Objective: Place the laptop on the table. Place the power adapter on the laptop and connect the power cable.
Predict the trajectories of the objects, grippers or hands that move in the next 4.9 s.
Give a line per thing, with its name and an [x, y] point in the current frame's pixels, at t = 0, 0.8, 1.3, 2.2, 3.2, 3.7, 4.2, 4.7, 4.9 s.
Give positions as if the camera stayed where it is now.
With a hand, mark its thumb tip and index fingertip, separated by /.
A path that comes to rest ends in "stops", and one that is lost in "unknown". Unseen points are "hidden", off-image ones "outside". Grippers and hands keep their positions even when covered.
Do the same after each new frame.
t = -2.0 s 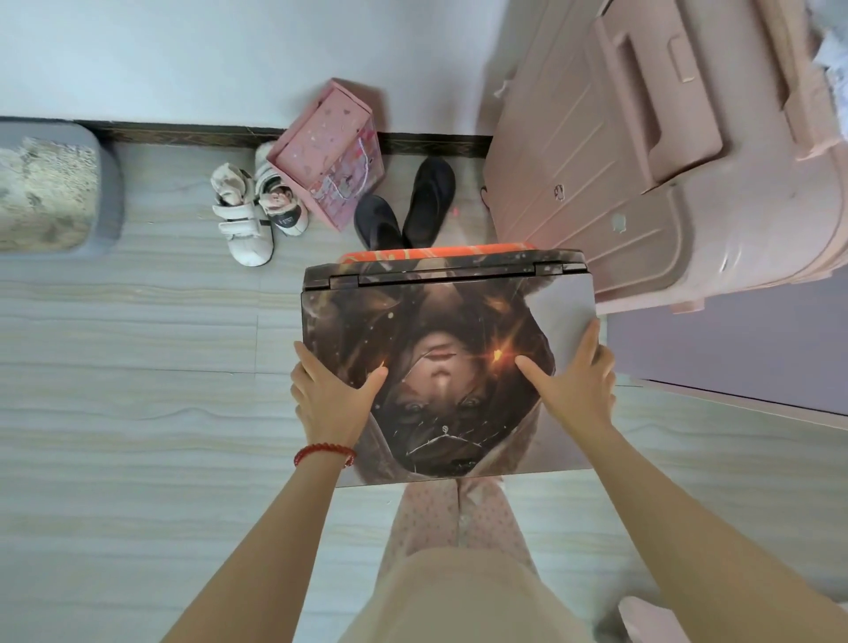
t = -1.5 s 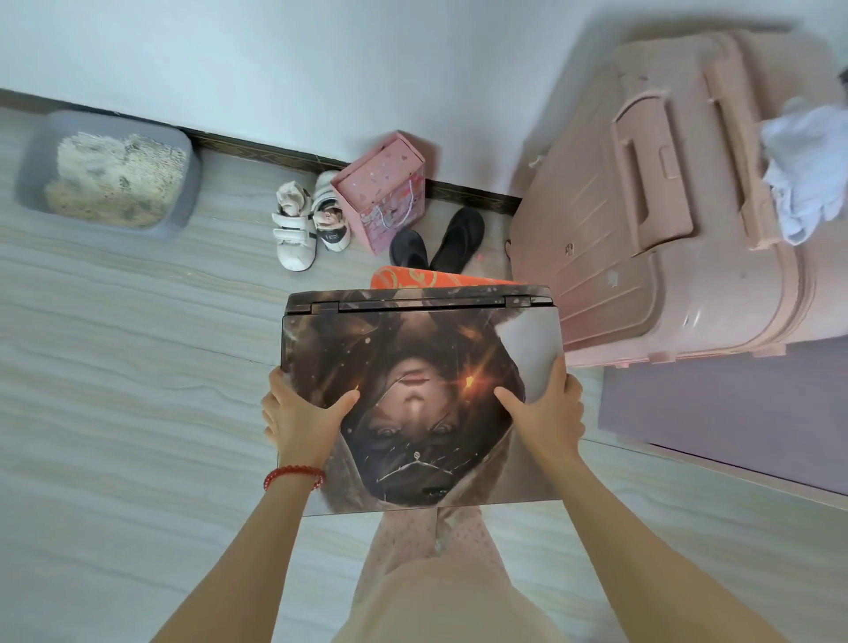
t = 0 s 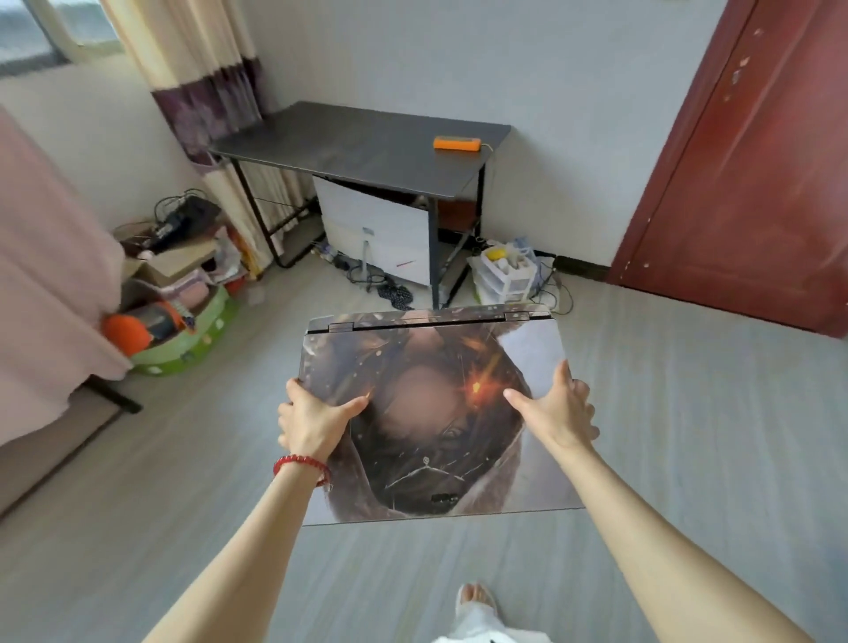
laptop with illustrated lid: [435, 414] [311, 193] [312, 145] [343, 135] [353, 142] [350, 130] stops
left hand: [367, 392]/[306, 384] [268, 183]/[228, 188] [282, 131]/[254, 138] [327, 121]/[316, 125] [336, 132]/[324, 129] [327, 120]/[321, 117] [230, 128]/[228, 131] [144, 181]/[142, 187] [147, 203]/[145, 208]
right hand: [505, 387]/[560, 359] [347, 172]/[377, 163] [340, 129]/[364, 126] [365, 123]/[382, 124] [378, 132]/[395, 134] [359, 126]/[371, 124] [262, 128]/[260, 133] [183, 176]/[180, 180] [185, 201]/[173, 197]

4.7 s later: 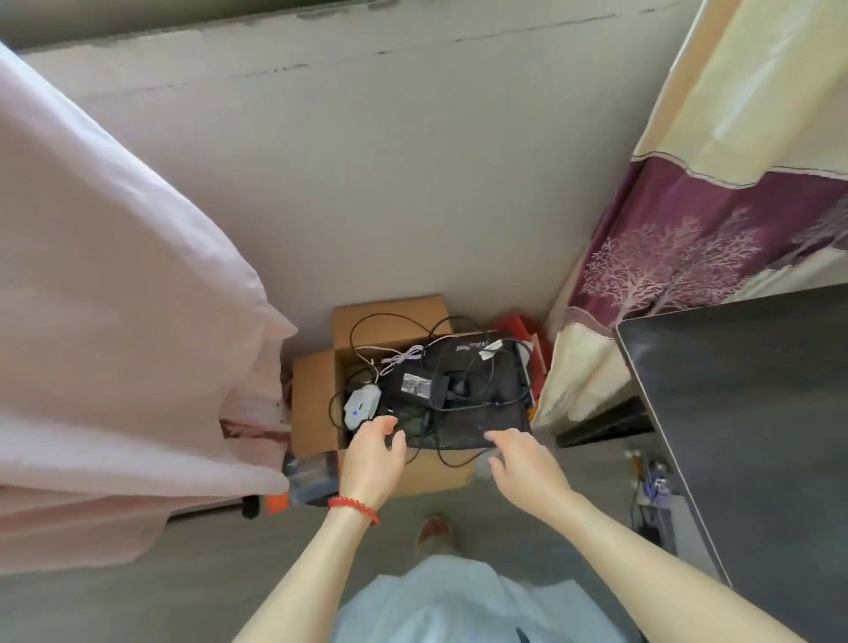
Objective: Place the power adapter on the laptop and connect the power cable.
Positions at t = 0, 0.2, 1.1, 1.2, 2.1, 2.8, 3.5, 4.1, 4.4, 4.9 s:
black power adapter with cables: [424, 387] [424, 387] [414, 383] [415, 384] [491, 342] hidden hidden outside outside outside
left hand: [399, 429]/[394, 416] [391, 419]/[388, 408] [402, 414]/[384, 389] [413, 409]/[394, 373] [522, 257]/[508, 268] unknown
right hand: [494, 451]/[485, 427] [468, 427]/[460, 388] [443, 392]/[441, 373] [439, 387]/[436, 369] [582, 264]/[588, 223] unknown

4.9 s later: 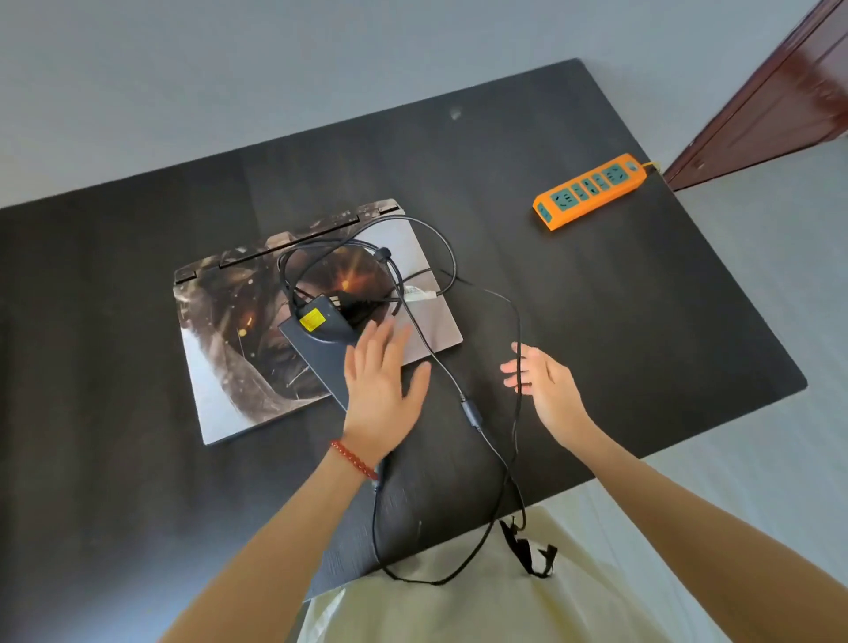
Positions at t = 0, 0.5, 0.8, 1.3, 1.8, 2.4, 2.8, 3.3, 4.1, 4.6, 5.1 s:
black power adapter with cables: [329, 351] [338, 357] [343, 354] [355, 392] [335, 390] [315, 373] [310, 347] [327, 349] [332, 362] stops
left hand: [422, 363]/[405, 326] [463, 427]/[472, 421] [469, 302]/[474, 296] [416, 166]/[424, 150] [307, 72]/[338, 71] [233, 138]/[247, 127] [313, 246]/[322, 239] [319, 221]/[310, 207] [316, 240]/[321, 242] [326, 218]/[324, 229] [314, 219]/[317, 235]
right hand: [527, 352]/[504, 353] [583, 416]/[558, 406] [555, 330]/[530, 326] [516, 220]/[538, 162] [522, 132]/[511, 86] [433, 106]/[420, 118] [390, 107]/[385, 95] [373, 164]/[368, 162] [325, 207]/[318, 208] [356, 199]/[350, 200] [338, 205]/[330, 207]

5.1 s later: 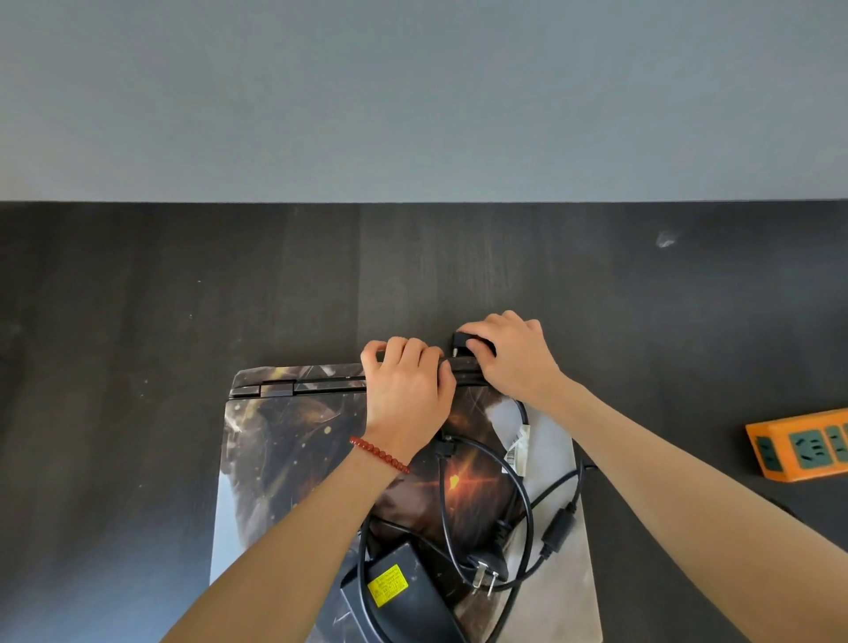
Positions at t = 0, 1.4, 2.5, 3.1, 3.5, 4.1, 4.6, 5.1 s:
black power adapter with cables: [404, 603] [415, 629] outside outside outside outside outside outside
left hand: [438, 359]/[431, 370] [408, 373]/[410, 352] outside/[466, 606] outside outside outside outside outside
right hand: [470, 335]/[456, 326] [473, 374]/[467, 325] outside outside outside outside outside outside

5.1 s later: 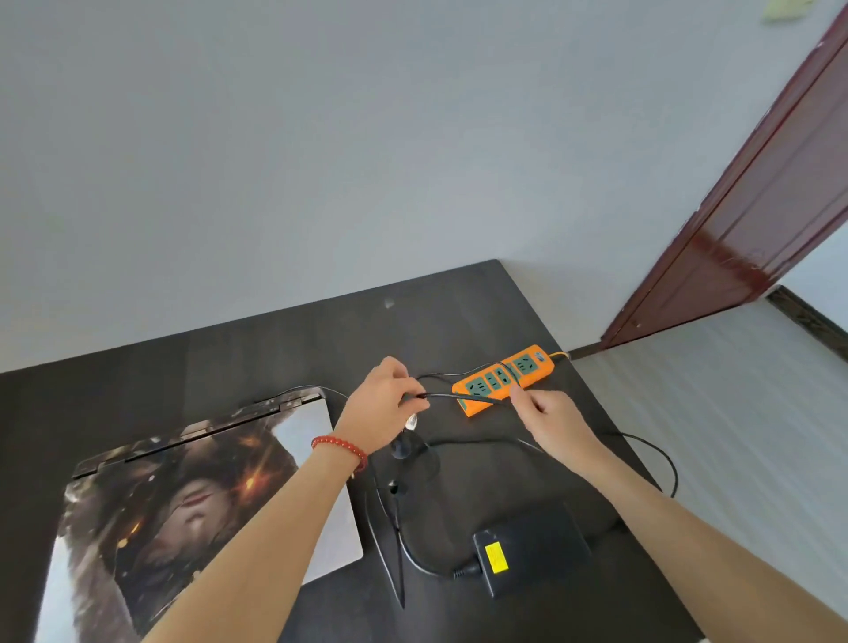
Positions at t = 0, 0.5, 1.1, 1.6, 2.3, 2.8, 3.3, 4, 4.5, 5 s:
black power adapter with cables: [530, 548] [535, 548] [499, 348] [439, 280] [460, 273] [464, 294] [454, 303] [456, 302] [456, 298] [454, 295]
left hand: [423, 395]/[420, 397] [446, 404]/[451, 388] [350, 265]/[363, 240] [328, 259]/[335, 229] [379, 262]/[395, 242] [421, 354]/[421, 329] [463, 402]/[448, 381] [461, 399]/[445, 380] [449, 372]/[442, 369] [451, 364]/[447, 360]
right hand: [509, 385]/[528, 425] [547, 580]/[517, 508] [523, 385]/[504, 336] [464, 297]/[435, 270] [458, 257]/[453, 216] [486, 353]/[503, 381] [500, 357]/[494, 361] [482, 352]/[495, 362] [473, 384]/[470, 382] [478, 384]/[477, 382]

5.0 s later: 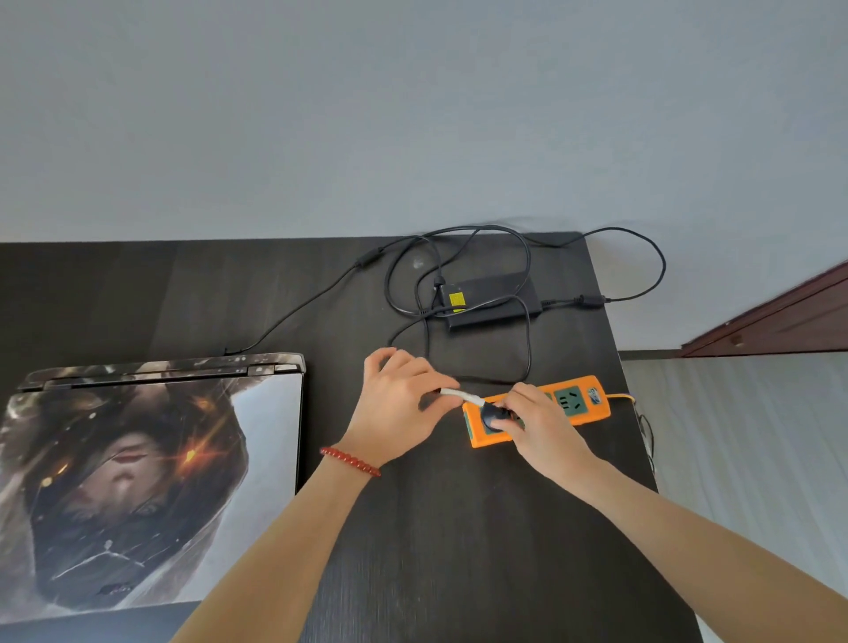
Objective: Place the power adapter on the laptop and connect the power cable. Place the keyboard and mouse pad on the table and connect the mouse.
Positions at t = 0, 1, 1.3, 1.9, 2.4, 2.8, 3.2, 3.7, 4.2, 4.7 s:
black power adapter with cables: [490, 300] [490, 305] [496, 309] [492, 329] hidden hidden hidden hidden hidden hidden
left hand: [459, 393]/[458, 382] [439, 400]/[444, 390] [430, 396]/[429, 361] [313, 571]/[310, 534] outside outside outside outside outside unknown
right hand: [494, 414]/[495, 408] [492, 417]/[496, 411] [488, 402]/[492, 401] [428, 539]/[416, 519] outside outside outside outside outside outside

